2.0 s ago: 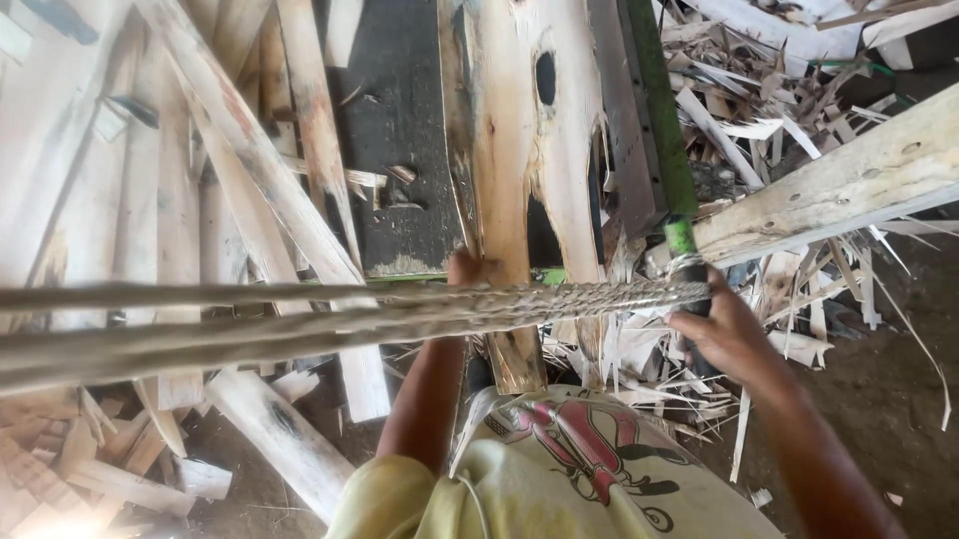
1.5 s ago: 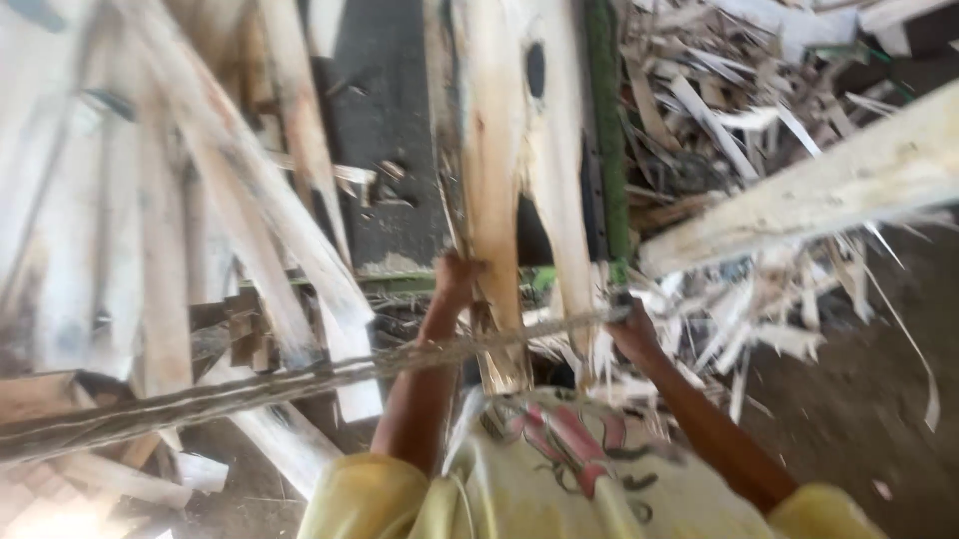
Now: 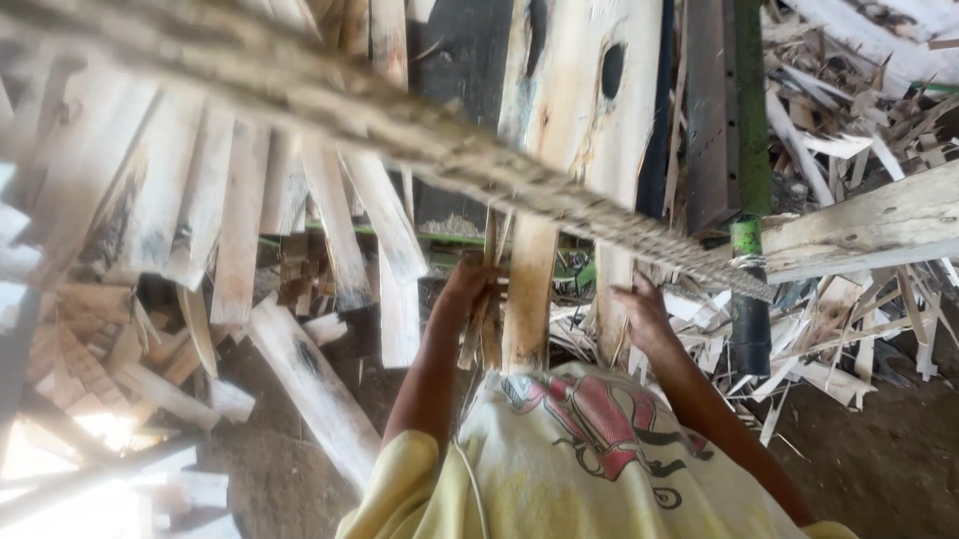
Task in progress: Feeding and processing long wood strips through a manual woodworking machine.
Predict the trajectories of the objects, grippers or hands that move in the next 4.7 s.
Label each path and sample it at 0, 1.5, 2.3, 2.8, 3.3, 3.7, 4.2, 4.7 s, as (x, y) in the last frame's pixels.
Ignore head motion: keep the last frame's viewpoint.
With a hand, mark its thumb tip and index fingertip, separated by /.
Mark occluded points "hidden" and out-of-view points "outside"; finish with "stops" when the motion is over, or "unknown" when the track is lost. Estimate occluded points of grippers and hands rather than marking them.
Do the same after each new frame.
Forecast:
forked wood veneer sheet with knot hole: (577, 97) (586, 76) (611, 78) (615, 72) (623, 76) (618, 94) (611, 105) (608, 109)
left hand: (504, 265)/(502, 263) (513, 281)/(507, 280) (579, 253)/(590, 267) (556, 239)/(559, 244) (555, 236)/(553, 228) (545, 241)/(550, 237) (538, 245)/(541, 239) (540, 253)/(539, 236)
right hand: (610, 290)/(632, 272) (605, 283)/(605, 279) (605, 234)/(624, 202) (618, 285)/(645, 252) (650, 310)/(658, 304) (723, 302)/(718, 295) (650, 326)/(646, 334) (660, 329)/(658, 328)

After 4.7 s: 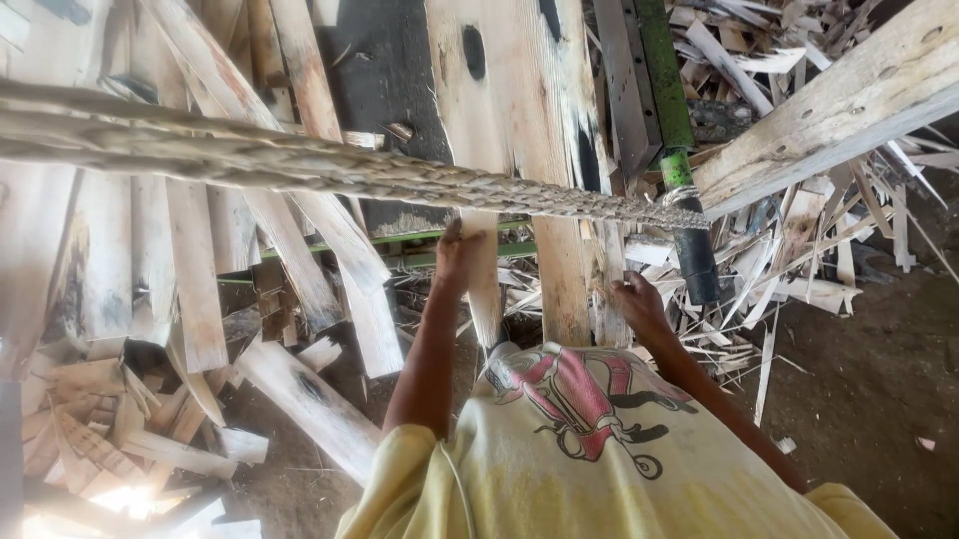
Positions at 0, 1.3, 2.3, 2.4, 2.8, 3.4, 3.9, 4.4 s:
forked wood veneer sheet with knot hole: (509, 75) (510, 51) (514, 19) (512, 8) (495, 19) (508, 27) (495, 44) (530, 41)
green cutter blade lever with black handle: (662, 72) (662, 72) (633, 17) (651, 1) (597, 66) (656, 59) stops
narrow veneer offcut with dark marks: hidden hidden hidden hidden hidden hidden (601, 211) (650, 29)
left hand: (479, 234)/(475, 218) (489, 217)/(492, 215) (499, 163)/(496, 148) (501, 165)/(497, 149) (494, 175)/(487, 161) (477, 178)/(480, 168) (475, 192)/(471, 180) (524, 202)/(493, 178)
right hand: (613, 282)/(615, 281) (636, 269)/(636, 259) (637, 219)/(652, 174) (647, 212)/(663, 169) (604, 267)/(620, 242) (617, 272)/(619, 263) (616, 282)/(613, 288) (620, 304)/(619, 308)

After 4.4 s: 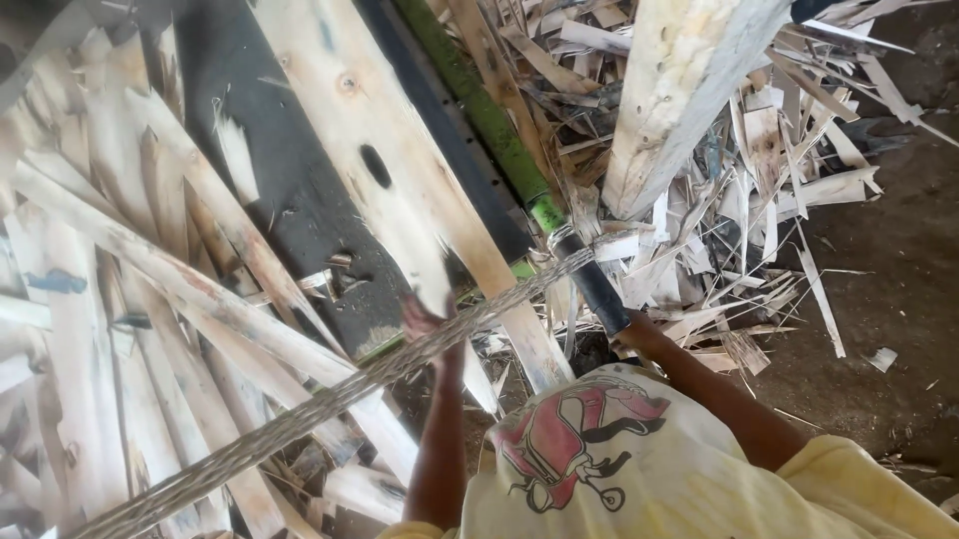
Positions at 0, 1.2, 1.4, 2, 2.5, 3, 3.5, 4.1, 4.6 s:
forked wood veneer sheet with knot hole: (393, 165) (377, 174) (378, 168) (377, 219) (372, 214) (355, 202) (365, 195) (302, 210) (270, 192)
narrow veneer offcut with dark marks: (502, 82) (518, 131) (522, 118) (500, 214) (506, 210) (491, 188) hidden hidden hidden
left hand: (458, 292)/(422, 285) (506, 298)/(493, 275) (503, 291)/(471, 275) (483, 283)/(463, 287) (466, 264)/(464, 271) (462, 297)/(460, 295) (418, 265)/(411, 254) (340, 245)/(332, 234) (345, 247)/(343, 238)
right hand: (604, 325)/(607, 328) (618, 330)/(613, 325) (601, 358)/(612, 348) (585, 349)/(585, 352) (615, 345)/(611, 327) (598, 339)/(611, 311) (484, 362)/(484, 302) (502, 379)/(496, 316) (482, 371)/(468, 308)

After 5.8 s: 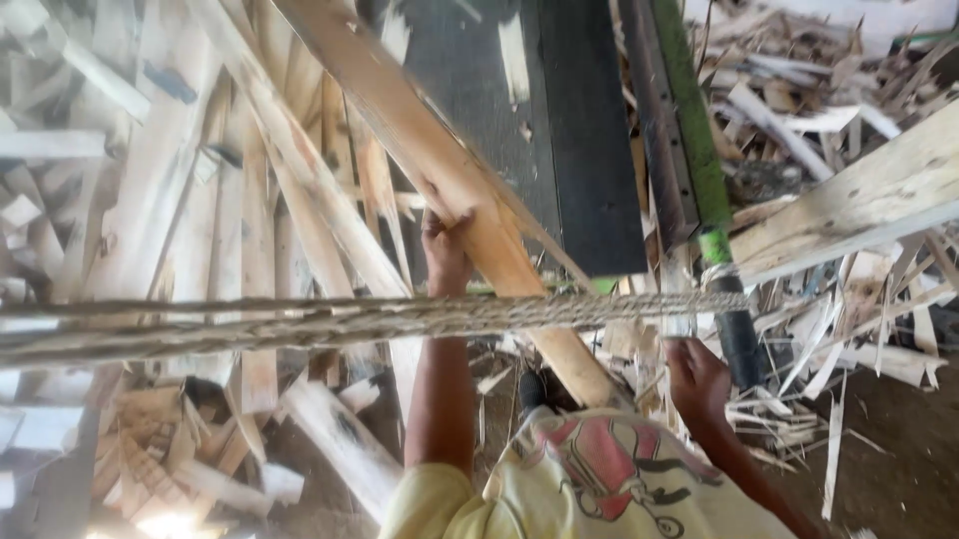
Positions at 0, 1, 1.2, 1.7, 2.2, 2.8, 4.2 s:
forked wood veneer sheet with knot hole: (405, 127) (561, 105) (563, 107) (551, 101) (550, 102) (555, 107) (521, 107)
green cutter blade lever with black handle: (692, 135) (692, 135) (692, 135) (651, 124) (641, 114) (646, 147) (678, 124)
left hand: (470, 211)/(455, 190) (535, 314)/(545, 303) (534, 307)/(541, 284) (527, 267)/(522, 231) (534, 234)/(519, 206) (540, 240)/(522, 216) (493, 198)/(489, 185)
right hand: (665, 348)/(667, 342) (643, 342)/(638, 343) (712, 303)/(689, 304) (684, 334)/(702, 269) (673, 305)/(701, 253) (660, 328)/(679, 299) (602, 366)/(599, 368)

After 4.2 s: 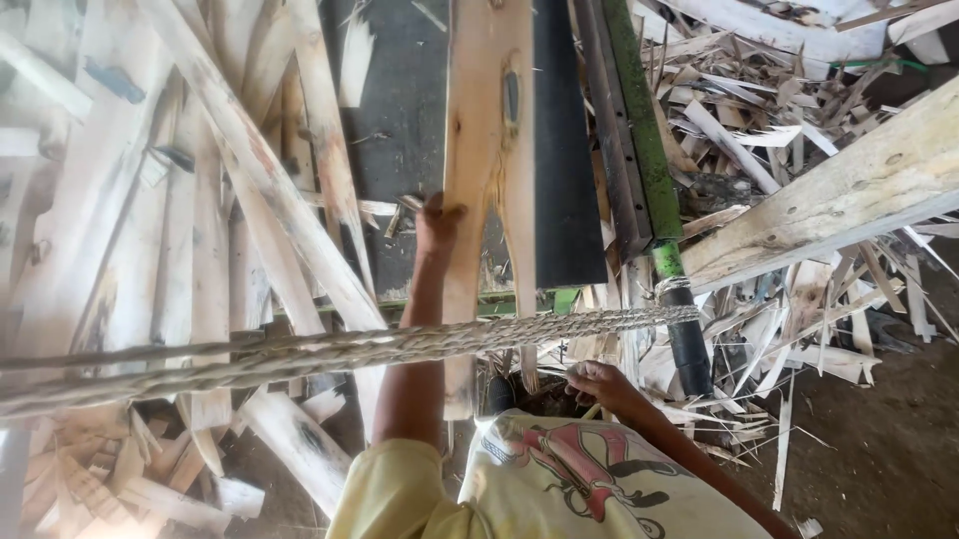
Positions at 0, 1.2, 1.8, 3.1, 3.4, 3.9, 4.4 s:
forked wood veneer sheet with knot hole: (491, 120) (311, 259) (314, 233) (335, 225) (342, 256) (365, 294) (357, 333)
green cutter blade lever with black handle: (644, 142) (653, 175) (640, 167) (621, 168) (650, 158) (654, 141) (654, 141)
left hand: (463, 210)/(459, 197) (407, 259)/(408, 259) (441, 242)/(434, 241) (429, 247)/(429, 245) (410, 271)/(410, 268) (419, 333)/(428, 335) (370, 373)/(367, 373)
right hand: (571, 379)/(569, 381) (652, 341)/(663, 305) (645, 337)/(656, 296) (623, 344)/(637, 324) (670, 333)/(680, 312) (613, 346)/(625, 309) (606, 389)/(600, 373)

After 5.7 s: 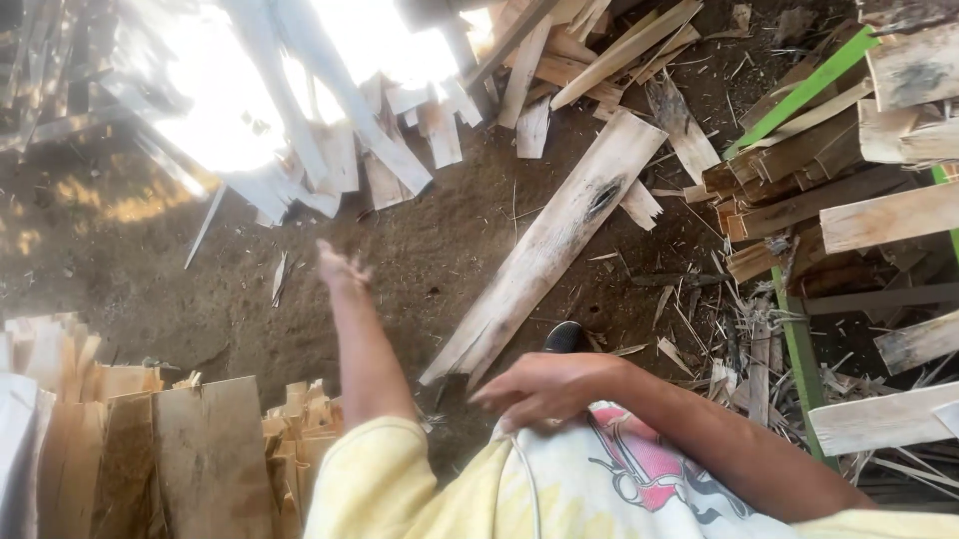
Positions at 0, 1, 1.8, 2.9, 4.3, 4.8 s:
left hand: (322, 243)/(341, 251) (748, 336)/(744, 325) (845, 326)/(840, 314) (895, 313)/(897, 306) (910, 262)/(919, 253) (935, 292)/(925, 249)
right hand: (500, 412)/(469, 382) (844, 410)/(915, 416) (924, 390)/outside (813, 414)/(824, 397) (829, 416)/(886, 405) (799, 429)/(802, 413)

